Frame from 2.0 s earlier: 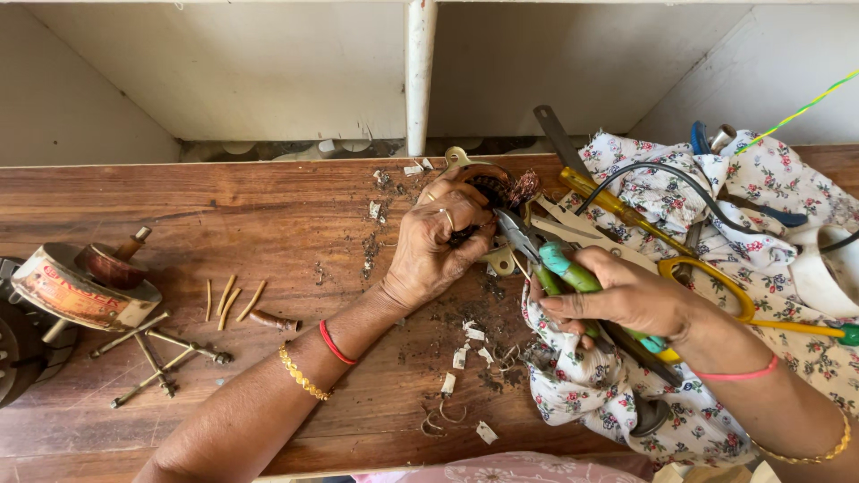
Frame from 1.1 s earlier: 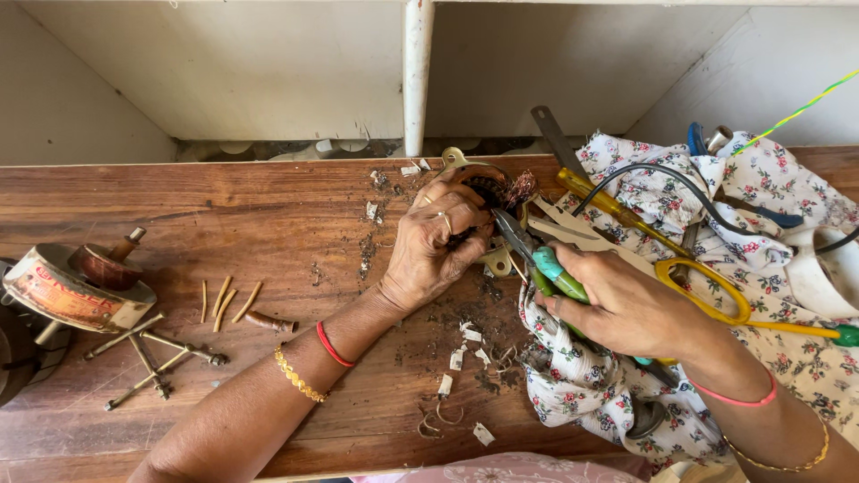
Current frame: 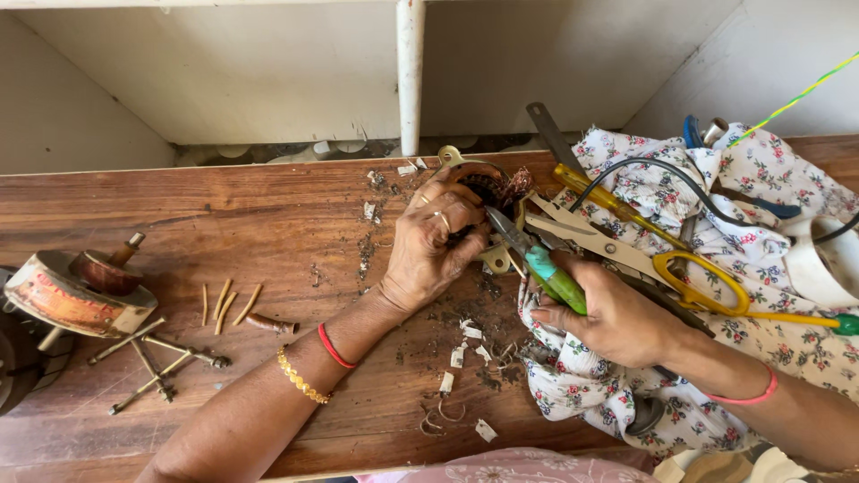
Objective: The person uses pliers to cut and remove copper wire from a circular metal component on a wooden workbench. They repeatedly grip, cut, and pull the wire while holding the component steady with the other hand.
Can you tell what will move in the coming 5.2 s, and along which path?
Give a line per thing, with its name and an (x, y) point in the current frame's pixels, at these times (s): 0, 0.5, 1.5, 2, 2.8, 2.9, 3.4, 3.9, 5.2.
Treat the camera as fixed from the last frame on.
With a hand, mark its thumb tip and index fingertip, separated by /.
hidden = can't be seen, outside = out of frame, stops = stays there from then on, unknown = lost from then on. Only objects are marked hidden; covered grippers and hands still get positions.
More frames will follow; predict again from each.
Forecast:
green-handled cutting pliers: (540, 264) (582, 232) (622, 250) stops
left hand: (483, 237)/(477, 224) (481, 232)/(479, 226) (472, 222)/(471, 218) (465, 218)/(462, 215) (481, 221)/(465, 220) (470, 217)/(466, 205) (476, 243)/(472, 209) (478, 247)/(478, 213) (489, 234)/(490, 224)
right hand: (541, 316)/(550, 299) (576, 274)/(619, 226) (508, 204)/(514, 200) (514, 194)/(518, 192) (503, 214)/(510, 206) (507, 211)/(512, 204) (504, 220)/(500, 200) (492, 224)/(506, 217) (498, 230)/(510, 221)

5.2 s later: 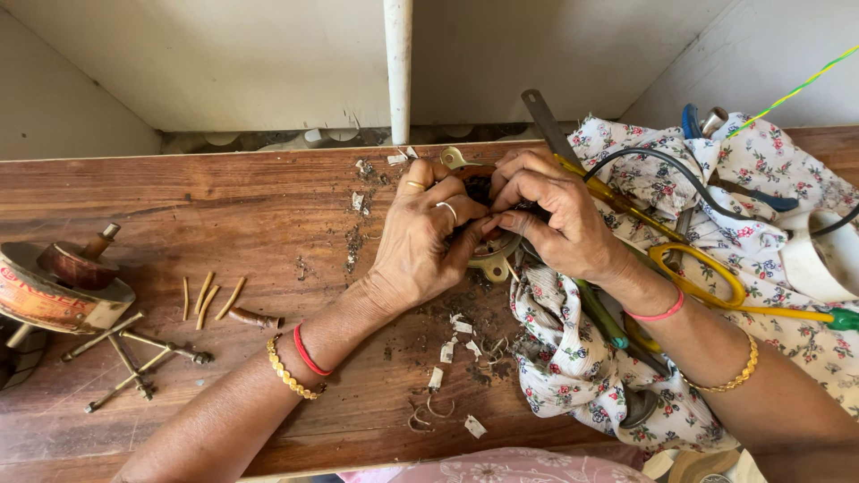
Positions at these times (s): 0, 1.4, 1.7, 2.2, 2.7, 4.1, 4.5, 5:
green-handled cutting pliers: (588, 290) (568, 251) (566, 242) (568, 243) (576, 235) (556, 271) (558, 269) (551, 266)
right hand: (492, 222)/(504, 213) (582, 291)/(599, 245) (578, 285)/(594, 248) (569, 282)/(592, 243) (612, 317)/(563, 232) (613, 337)/(564, 322) (612, 335)/(562, 318) (608, 333)/(556, 312)

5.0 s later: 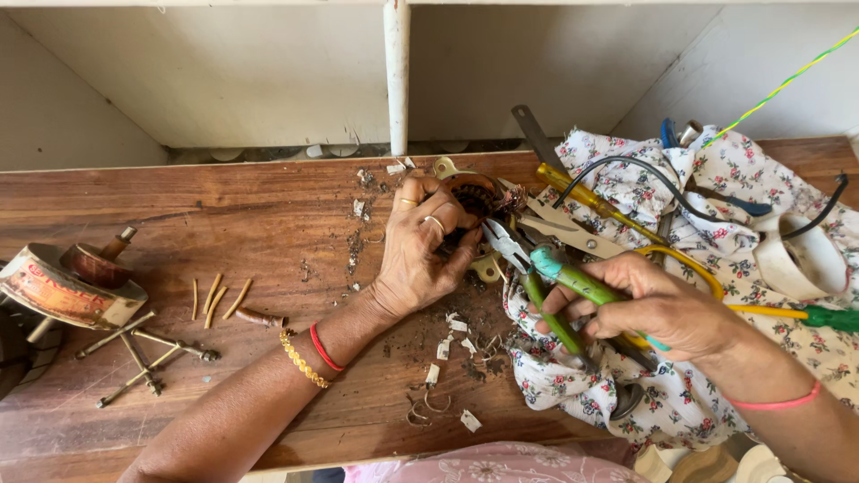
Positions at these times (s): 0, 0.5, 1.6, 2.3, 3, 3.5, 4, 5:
green-handled cutting pliers: (544, 271) (537, 270) (536, 262) (534, 256) (544, 257) (540, 263) (536, 260) (559, 255)
right hand: (600, 334)/(550, 316) (573, 332)/(553, 314) (574, 320)/(547, 298) (540, 298)/(544, 269) (547, 297)/(540, 299) (568, 320)/(559, 311) (559, 317)/(537, 306) (586, 314)/(550, 294)

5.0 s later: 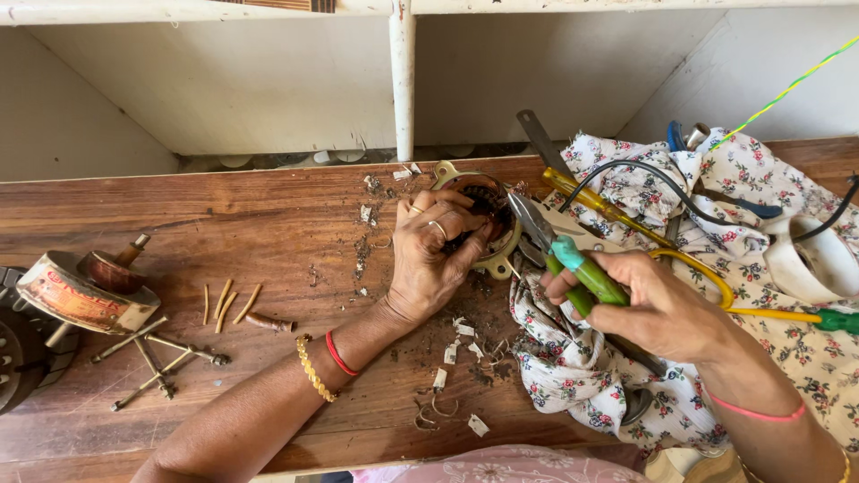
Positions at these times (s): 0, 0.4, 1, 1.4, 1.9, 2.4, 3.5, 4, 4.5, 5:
green-handled cutting pliers: (565, 259) (570, 234) (564, 235) (557, 239) (566, 247) (582, 261) (556, 268) (549, 264) stops
left hand: (483, 237)/(479, 224) (483, 237)/(481, 216) (486, 232)/(483, 219) (487, 228)/(483, 219) (471, 217)/(468, 219) (486, 226)/(473, 195) (480, 237)/(478, 224) stops
right hand: (594, 318)/(557, 297) (611, 270)/(600, 227) (599, 267)/(600, 229) (594, 271)/(595, 238) (596, 295)/(579, 279) (610, 323)/(571, 293) (599, 309)/(557, 302) (587, 316)/(551, 299) (576, 316)/(561, 303) (546, 307)/(562, 305)

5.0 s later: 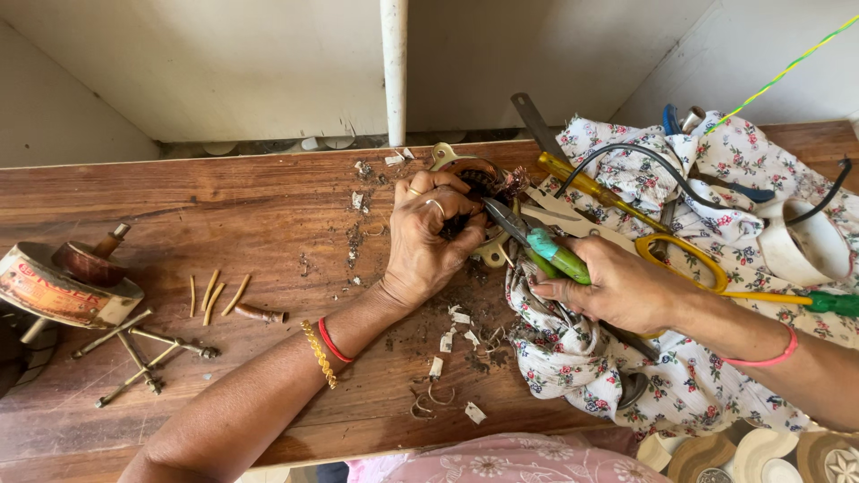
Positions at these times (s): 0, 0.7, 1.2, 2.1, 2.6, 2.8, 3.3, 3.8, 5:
green-handled cutting pliers: (541, 248) (582, 225) (621, 221) (621, 221) (621, 221) (621, 221) (621, 221) (621, 221) (599, 219)
right hand: (540, 295)/(556, 293) (580, 260)/(604, 211) (502, 236)/(493, 182) (502, 193)/(510, 195) (494, 211)/(490, 200) (493, 211)/(494, 201) (488, 213)/(491, 200) (497, 202)/(500, 200) (635, 267)/(644, 246)

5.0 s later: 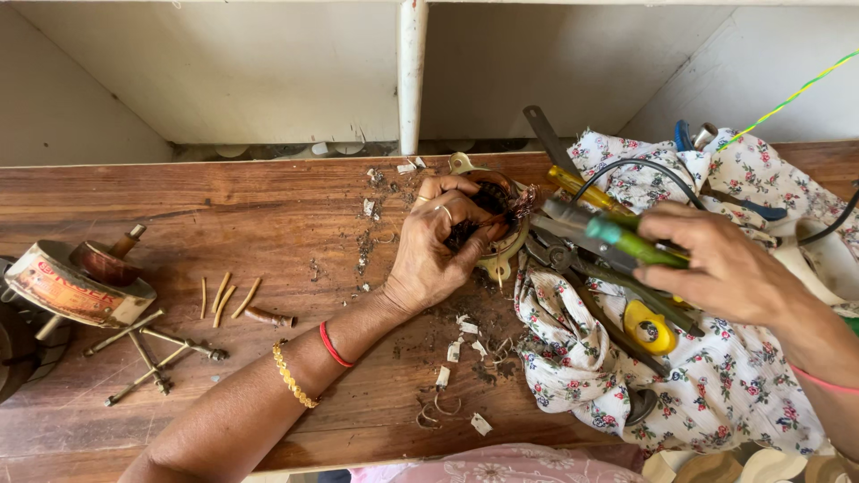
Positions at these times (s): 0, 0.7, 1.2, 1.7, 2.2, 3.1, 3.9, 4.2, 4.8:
green-handled cutting pliers: (608, 232) (560, 272) (561, 263) (541, 253) (543, 258) (545, 257) (552, 259) (544, 259) (553, 265)
right hand: (642, 281)/(651, 259) (615, 333)/(598, 327) (624, 314)/(618, 317) (570, 304)/(555, 297) (556, 302)/(558, 275) (549, 309)/(550, 308) (559, 299)/(559, 313) (557, 313)/(575, 303) (587, 327)/(563, 320)

